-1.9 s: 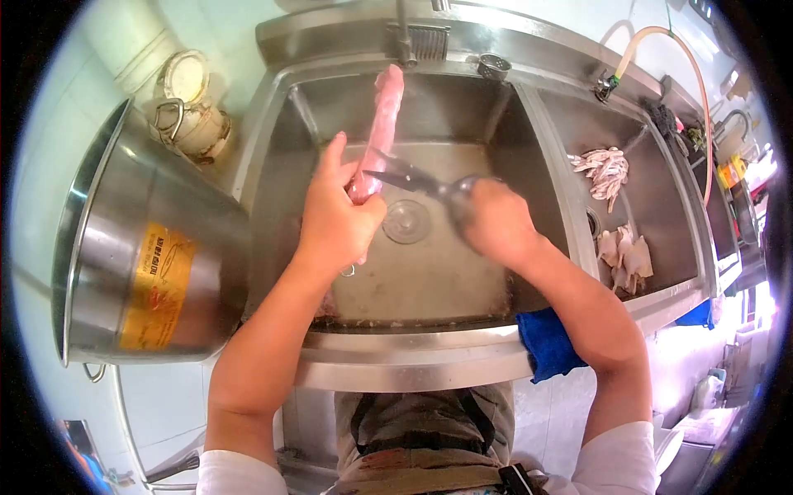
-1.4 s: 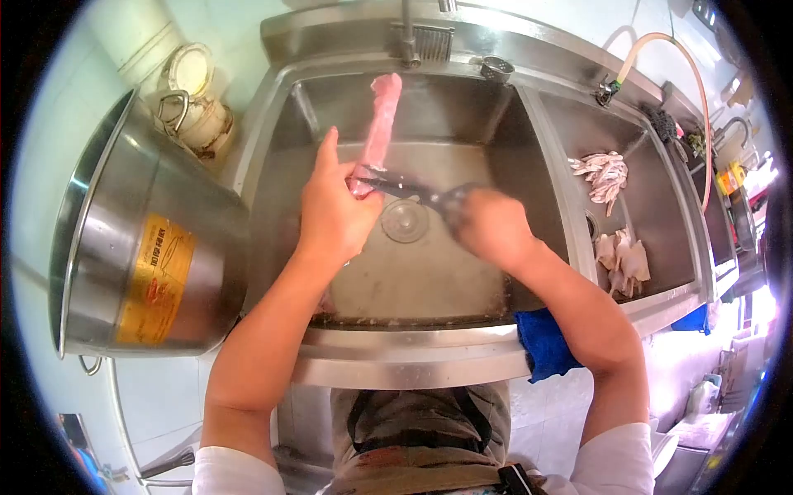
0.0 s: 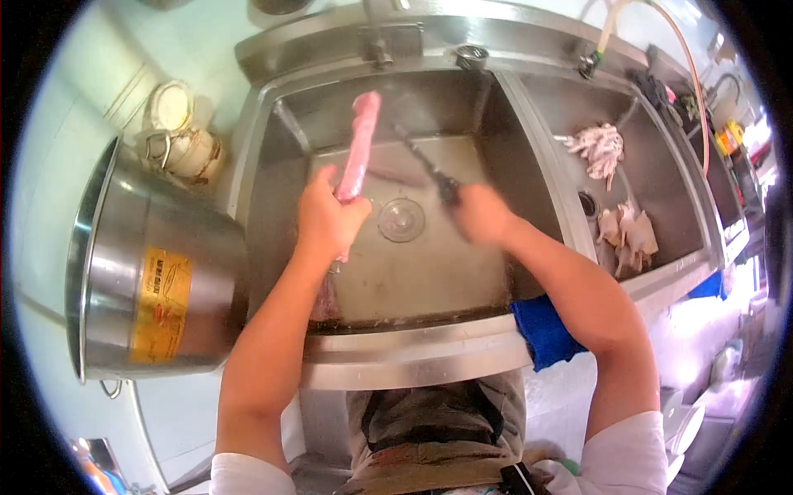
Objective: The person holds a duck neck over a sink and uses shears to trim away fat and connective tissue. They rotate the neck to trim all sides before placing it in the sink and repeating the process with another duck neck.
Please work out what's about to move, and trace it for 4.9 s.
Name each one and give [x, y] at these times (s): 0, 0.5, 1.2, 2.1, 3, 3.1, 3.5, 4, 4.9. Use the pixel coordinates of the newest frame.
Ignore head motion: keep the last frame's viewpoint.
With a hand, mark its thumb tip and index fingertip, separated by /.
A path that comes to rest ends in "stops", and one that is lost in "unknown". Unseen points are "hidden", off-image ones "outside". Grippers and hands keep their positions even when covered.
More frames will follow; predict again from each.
black kitchen shears: [436, 176] [453, 258] [460, 184] [448, 157] [439, 171] [440, 166] [453, 148] [442, 167] [415, 195]
pink raw duck neck: [354, 173] [375, 202] [356, 177] [358, 202] [346, 198] [344, 198] [341, 201] [346, 207] [327, 219]
left hand: [359, 199]/[330, 169] [376, 222]/[367, 212] [367, 178]/[362, 167] [367, 199]/[367, 206] [350, 201]/[354, 202] [350, 204]/[351, 203] [344, 200]/[348, 207] [350, 203]/[354, 210] [310, 150]/[339, 177]
right hand: [455, 212]/[464, 210] [484, 261]/[484, 260] [482, 208]/[491, 206] [470, 191]/[482, 184] [466, 187]/[476, 177] [469, 185]/[480, 178] [476, 189]/[483, 180] [470, 189]/[480, 186] [432, 228]/[442, 213]

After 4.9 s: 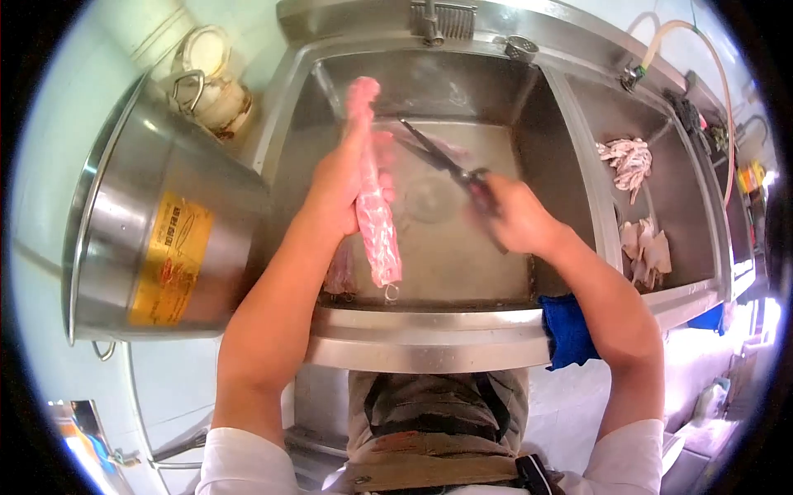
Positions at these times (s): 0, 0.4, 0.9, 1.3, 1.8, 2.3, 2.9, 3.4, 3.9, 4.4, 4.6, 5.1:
black kitchen shears: [461, 174] [459, 175] [470, 163] [495, 135] [467, 166] [479, 158] [474, 161] [475, 159] [451, 201] [449, 202] [456, 192] [457, 186]
pink raw duck neck: [370, 186] [373, 175] [388, 195] [396, 192] [394, 187] [394, 185] [393, 193] [393, 197] [364, 184] stops
left hand: [363, 109]/[387, 144] [353, 110]/[392, 138] [390, 131]/[408, 153] [400, 135]/[403, 153] [407, 176]/[418, 140] [406, 178]/[419, 137] [406, 181]/[420, 144] [407, 178]/[415, 142] [356, 113]/[380, 120] stops
right hand: [475, 211]/[486, 197] [483, 210]/[486, 190] [489, 182]/[503, 168] [509, 180]/[516, 170] [493, 189]/[508, 174] [500, 190]/[511, 182] [505, 185]/[513, 179] [506, 179]/[514, 177] [482, 224]/[483, 205] [484, 213]/[493, 206] [480, 216]/[489, 202] [476, 212]/[487, 207]

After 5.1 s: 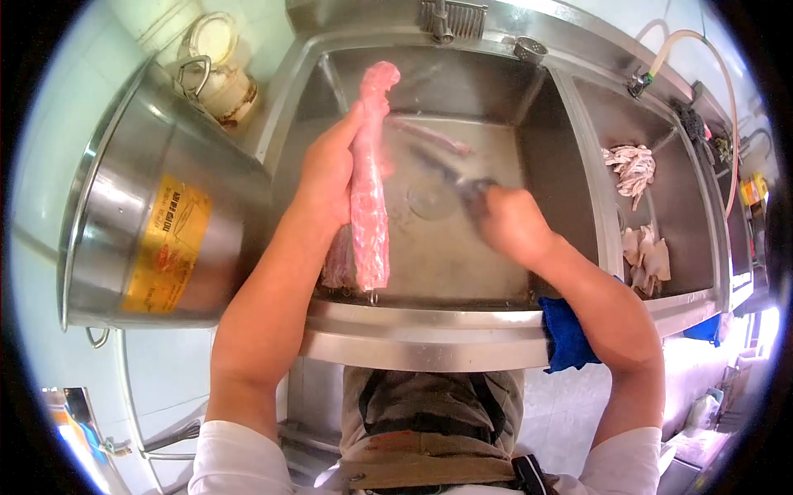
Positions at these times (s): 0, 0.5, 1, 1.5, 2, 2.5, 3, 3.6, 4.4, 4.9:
black kitchen shears: [461, 183] [441, 213] [419, 238] [451, 175] [680, 146] [673, 177] [653, 189] [556, 176] [510, 180] [484, 161]
pink raw duck neck: [368, 177] [342, 179] [347, 176] [339, 173] [504, 164] [605, 231] [604, 242] hidden hidden hidden
pink raw duck neck: hidden hidden hidden hidden hidden hidden [340, 237] [381, 223] [414, 129] [399, 113]
left hand: [359, 104]/[384, 111] [347, 104]/[368, 105] [342, 107]/[364, 101] [324, 93]/[363, 101] [512, 123]/[507, 125] [612, 213]/[611, 201] [368, 170]/[362, 163] [389, 223]/[389, 192] [411, 137]/[406, 151] [385, 115]/[406, 129]
right hand: [479, 210]/[491, 206] [474, 234]/[476, 221] [453, 245]/[461, 227] [472, 211]/[475, 204] [675, 126]/[668, 142] [669, 180]/[665, 190] [650, 179]/[652, 187] [592, 198]/[589, 186] [540, 198]/[540, 195] [480, 194]/[501, 189]

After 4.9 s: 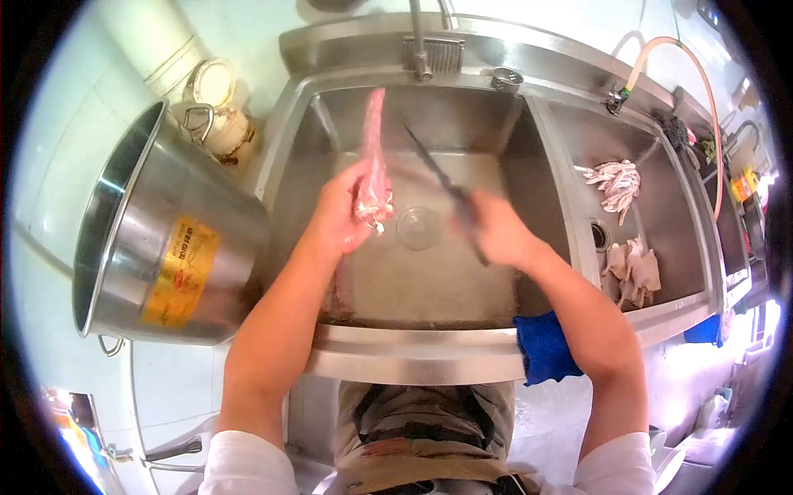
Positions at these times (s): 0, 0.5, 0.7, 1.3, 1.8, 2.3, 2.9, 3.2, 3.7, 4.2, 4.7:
black kitchen shears: [455, 194] [428, 233] [426, 237] [424, 234] [422, 229] [442, 206] [434, 211] [441, 204] [435, 209] [433, 208] [451, 194]
pink raw duck neck: [373, 158] [326, 151] [330, 149] [333, 149] [326, 151] [339, 143] [363, 146] [364, 149] [361, 144] [372, 150] [377, 147]
left hand: [363, 159]/[382, 170] [333, 143]/[341, 162] [336, 145]/[347, 161] [338, 147]/[350, 162] [329, 147]/[345, 163] [323, 138]/[356, 154] [348, 147]/[390, 157] [348, 149]/[396, 158] [350, 151]/[377, 159] stops
right hand: [451, 225]/[472, 218] [447, 259]/[449, 245] [453, 261]/[453, 244] [451, 258]/[453, 241] [447, 251]/[457, 238] [454, 250]/[460, 234] [453, 228]/[465, 226] [441, 234]/[456, 233] [459, 227]/[464, 215] [451, 232]/[461, 216] [445, 229]/[458, 225]

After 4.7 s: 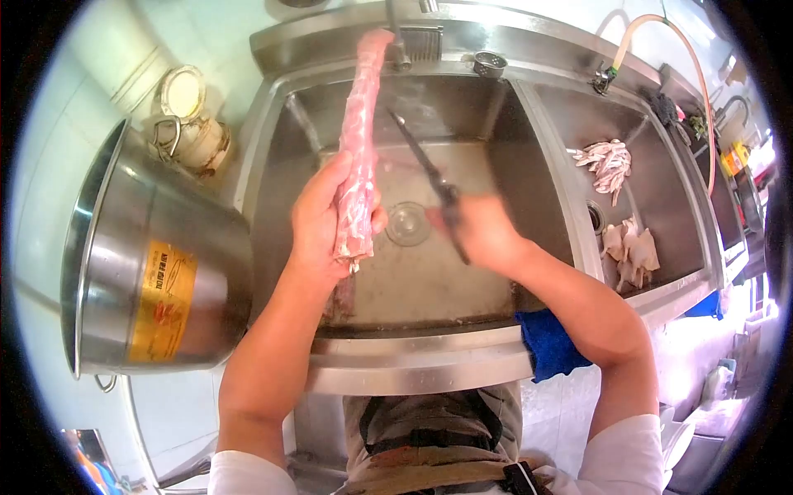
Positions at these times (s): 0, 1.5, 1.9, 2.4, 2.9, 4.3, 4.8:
black kitchen shears: [442, 189] [414, 232] [400, 245] [412, 243] [418, 240] [416, 236] [414, 228]
pink raw duck neck: [358, 146] [318, 152] [296, 148] [310, 156] [308, 161] [317, 164] [328, 158]
left hand: [336, 154]/[360, 163] [310, 141]/[330, 161] [295, 132]/[313, 146] [295, 137]/[327, 153] [282, 135]/[328, 151] [291, 143]/[339, 158] [304, 145]/[353, 151]
right hand: [439, 227]/[451, 222] [447, 243]/[450, 239] [420, 276]/[429, 262] [442, 249]/[455, 242] [448, 254]/[451, 233] [439, 243]/[447, 238] [438, 246]/[451, 228]

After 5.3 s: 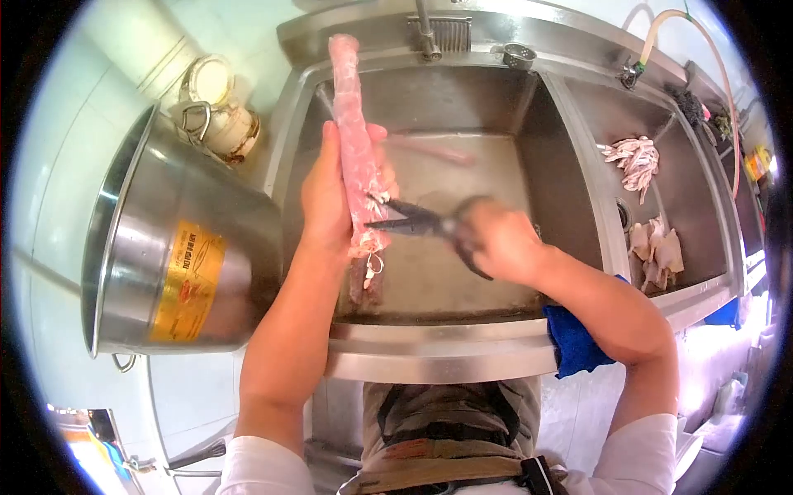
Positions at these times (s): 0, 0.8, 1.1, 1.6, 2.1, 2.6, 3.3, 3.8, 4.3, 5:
black kitchen shears: [444, 226] [438, 214] [439, 213] [443, 226] [445, 225] [442, 213] [457, 202] [428, 230] [448, 200] [449, 197]
pink raw duck neck: [354, 146] [360, 149] [364, 151] [354, 149] [356, 150] [356, 149] [362, 150] [364, 159] [369, 157] [385, 160]
left hand: [330, 126]/[375, 137] [334, 128]/[384, 134] [341, 131]/[389, 135] [329, 125]/[376, 132] [328, 128]/[375, 134] [324, 126]/[373, 134] [330, 128]/[376, 128] [345, 145]/[377, 127] [345, 145]/[375, 135] [361, 163]/[387, 132]
right hand: [466, 237]/[472, 232] [457, 239]/[465, 230] [471, 234]/[477, 223] [463, 244]/[466, 231] [456, 246]/[463, 237] [460, 241]/[470, 240] [458, 231]/[469, 234] [453, 255]/[460, 227] [460, 227]/[471, 216] [473, 221]/[483, 213]

